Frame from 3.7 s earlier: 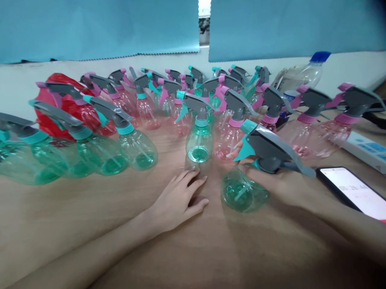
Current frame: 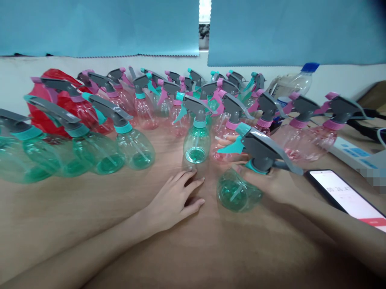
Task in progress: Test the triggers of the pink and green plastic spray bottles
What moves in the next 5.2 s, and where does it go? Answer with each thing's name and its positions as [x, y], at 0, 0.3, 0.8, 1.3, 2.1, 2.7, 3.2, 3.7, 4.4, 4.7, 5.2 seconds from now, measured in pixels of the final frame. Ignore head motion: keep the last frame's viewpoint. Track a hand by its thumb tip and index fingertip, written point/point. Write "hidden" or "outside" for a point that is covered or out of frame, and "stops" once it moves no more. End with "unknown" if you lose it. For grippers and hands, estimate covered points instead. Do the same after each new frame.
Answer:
green spray bottle with grey and teal trigger: [245, 178] [246, 179] [245, 176] [209, 174] [164, 144] [165, 139] stops
green spray bottle with grey and teal trigger: [197, 136] [197, 136] [197, 136] [197, 136] [197, 136] [197, 136] [195, 138] [196, 142] [219, 188] [227, 192] [231, 189]
left hand: [203, 201]/[204, 182] [202, 200]/[203, 182] [199, 198]/[200, 180] [172, 207]/[177, 191] [135, 206]/[144, 199] [136, 203]/[144, 195] [138, 204]/[145, 195] [150, 203]/[157, 195] [226, 216]/[212, 168] [226, 221]/[221, 171] [224, 220]/[223, 172]
right hand: [233, 164]/[228, 162] [226, 164]/[229, 159] [242, 198]/[250, 158] [206, 197]/[218, 171] [154, 156]/[177, 138] [174, 158]/[181, 147] [193, 142]/[208, 126] [191, 150]/[203, 136] [222, 213]/[225, 178] [219, 207]/[212, 163] [219, 182]/[204, 162]

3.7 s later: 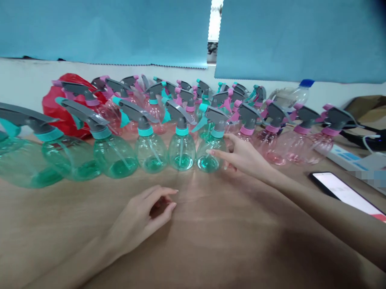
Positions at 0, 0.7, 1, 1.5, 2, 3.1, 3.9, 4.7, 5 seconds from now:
green spray bottle with grey and teal trigger: [212, 144] [241, 187] [250, 190] [252, 188] [255, 174] [266, 174] [264, 174] [262, 174] [261, 175]
left hand: [171, 204]/[177, 196] [249, 215]/[232, 168] [248, 219]/[241, 171] [247, 219]/[241, 172] [232, 196]/[233, 175] [218, 193]/[219, 181] stops
right hand: [210, 152]/[217, 139] [254, 208]/[248, 176] [252, 201]/[240, 161] [245, 180]/[230, 161] [246, 169]/[234, 154] [260, 167]/[249, 153] [255, 168]/[238, 148] [249, 163]/[241, 155] [247, 164]/[246, 158]

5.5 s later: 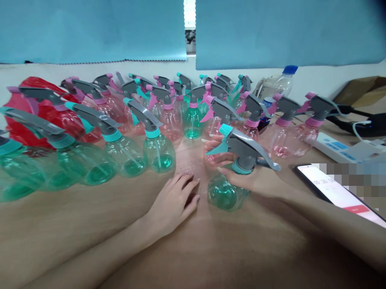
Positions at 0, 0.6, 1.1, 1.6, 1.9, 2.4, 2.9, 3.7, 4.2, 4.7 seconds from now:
right hand: [221, 168]/[210, 159] [222, 168]/[217, 165] [223, 169]/[220, 167] [225, 172]/[212, 159] [221, 170]/[213, 162] [221, 169]/[218, 168] [220, 167]/[205, 151] [224, 172]/[206, 158] [226, 168]/[222, 168] [222, 171]/[209, 161]

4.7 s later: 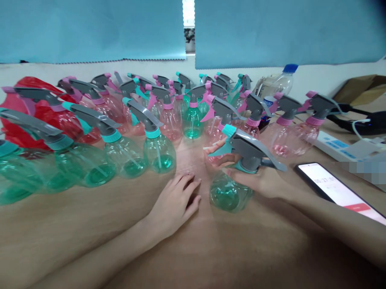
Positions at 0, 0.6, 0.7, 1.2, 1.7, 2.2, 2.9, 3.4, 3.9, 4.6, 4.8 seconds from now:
right hand: [225, 171]/[211, 161] [223, 172]/[207, 145] [223, 172]/[207, 146] [221, 169]/[210, 160] [224, 168]/[219, 162] [223, 169]/[210, 162] [229, 171]/[225, 170] [229, 171]/[219, 167] [224, 171]/[214, 161] stops

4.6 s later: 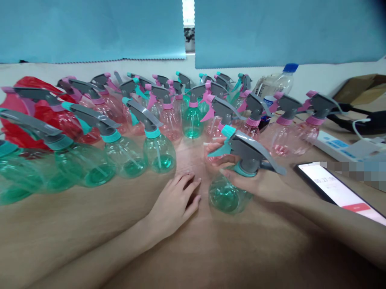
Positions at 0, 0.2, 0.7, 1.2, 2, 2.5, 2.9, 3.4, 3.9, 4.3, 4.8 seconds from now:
green spray bottle with grey and teal trigger: [235, 180] [234, 180] [235, 180] [235, 180] [236, 180] [236, 180] [236, 181] [236, 184] [232, 179] [197, 157] [190, 144]
left hand: [198, 196]/[201, 182] [198, 196]/[202, 182] [199, 196]/[202, 182] [199, 196]/[202, 182] [198, 196]/[202, 183] [198, 196]/[202, 182] [198, 195]/[202, 181] [199, 196]/[201, 182] [194, 204]/[198, 190] [186, 207]/[193, 196] [187, 208]/[195, 195]
right hand: [222, 170]/[214, 162] [221, 170]/[214, 162] [222, 170]/[214, 164] [225, 170]/[219, 169] [226, 171]/[214, 157] [222, 168]/[218, 162] [215, 172]/[220, 161] [223, 177]/[227, 158] [228, 198]/[234, 169] [196, 172]/[208, 151] [188, 160]/[200, 143]

